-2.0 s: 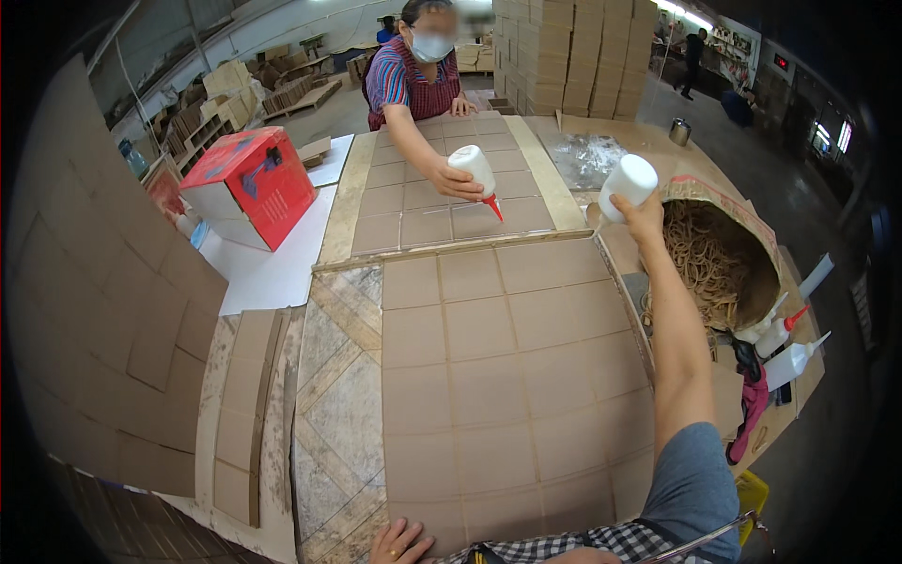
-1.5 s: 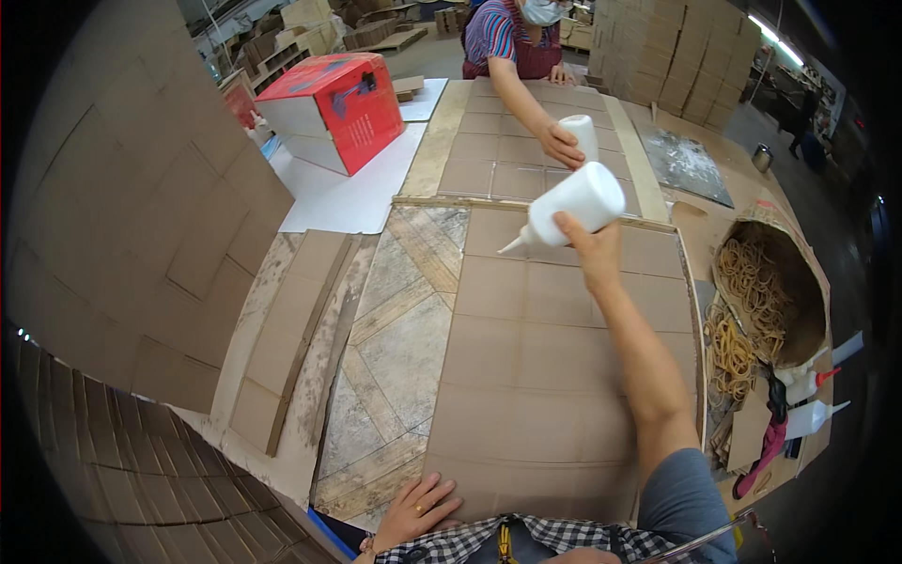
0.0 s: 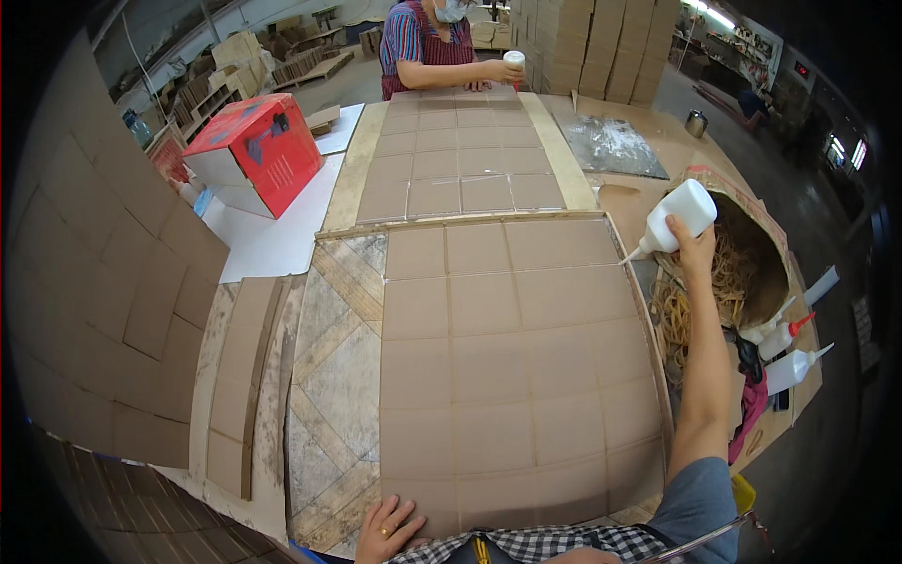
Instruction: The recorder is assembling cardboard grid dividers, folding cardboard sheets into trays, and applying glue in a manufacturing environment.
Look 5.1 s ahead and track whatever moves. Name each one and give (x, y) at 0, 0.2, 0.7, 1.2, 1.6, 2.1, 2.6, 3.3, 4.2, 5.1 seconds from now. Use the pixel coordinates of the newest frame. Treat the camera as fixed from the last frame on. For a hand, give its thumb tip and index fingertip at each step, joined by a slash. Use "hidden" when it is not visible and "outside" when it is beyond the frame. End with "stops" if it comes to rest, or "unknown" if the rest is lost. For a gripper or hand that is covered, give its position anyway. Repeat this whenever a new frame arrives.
large white glue bottle: (678, 219) (667, 213) (458, 281) (449, 279) (576, 270) (698, 267) (584, 324) (449, 368) (717, 340) (454, 459)
right hand: (671, 218)/(688, 206) (658, 217)/(679, 204) (440, 296)/(466, 266) (429, 297)/(459, 263) (564, 280)/(582, 259) (691, 269)/(709, 255) (573, 339)/(588, 312) (431, 392)/(456, 351) (712, 349)/(722, 331) (435, 490)/(451, 450)

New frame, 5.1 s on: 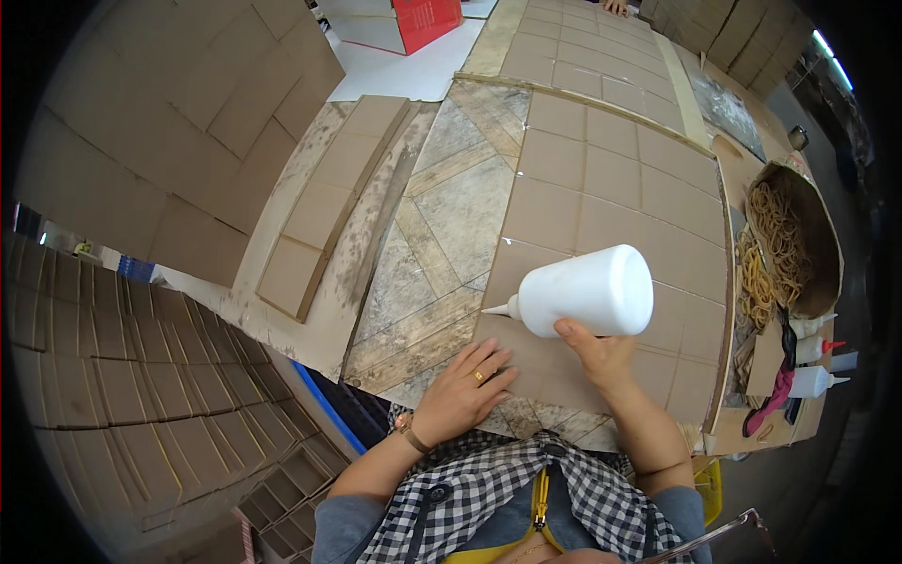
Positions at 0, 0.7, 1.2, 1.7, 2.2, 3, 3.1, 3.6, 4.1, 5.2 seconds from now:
large white glue bottle: (582, 295) (670, 318) (737, 352) (653, 327) (695, 330) (780, 372) (793, 372) (749, 171) (729, 142) (712, 478)
left hand: (504, 398)/(517, 371) (498, 395)/(512, 372) (495, 393)/(507, 370) (497, 393)/(509, 370) (496, 394)/(509, 371) (482, 392)/(499, 371) (482, 392)/(496, 372) (485, 402)/(499, 377) (480, 408)/(491, 385) (484, 391)/(502, 370)
right hand: (554, 325)/(579, 286) (649, 339)/(674, 307) (729, 365)/(746, 343) (626, 355)/(644, 319) (677, 349)/(699, 316) (767, 381)/(789, 365) (782, 378)/(797, 367) (738, 159)/(763, 175) (715, 132)/(746, 155) (701, 476)/(722, 473)

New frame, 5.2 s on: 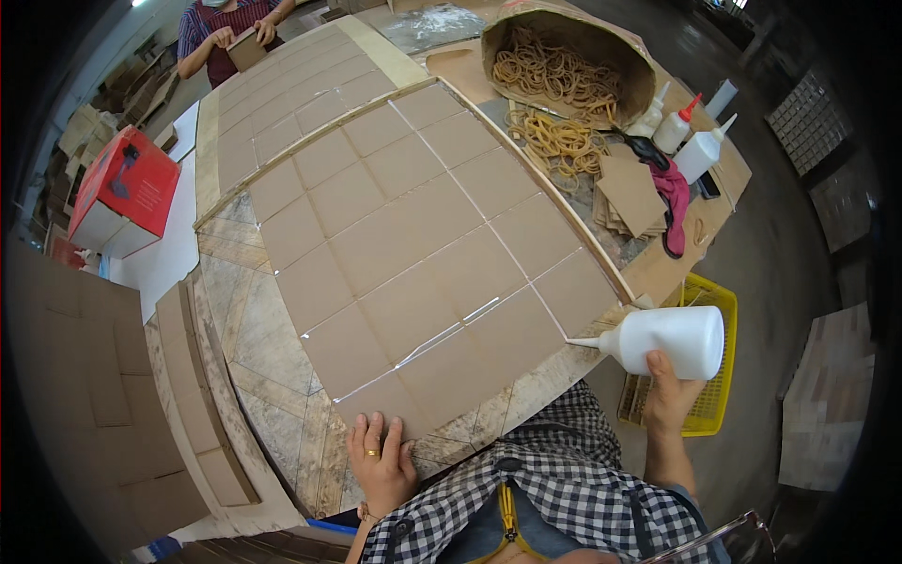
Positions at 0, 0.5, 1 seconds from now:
large white glue bottle: (668, 343) (466, 101) (379, 78)
left hand: (404, 447)/(397, 425) (417, 446)/(406, 424) (427, 451)/(413, 431)
right hand: (654, 353)/(676, 327) (450, 100)/(474, 89) (356, 82)/(404, 63)

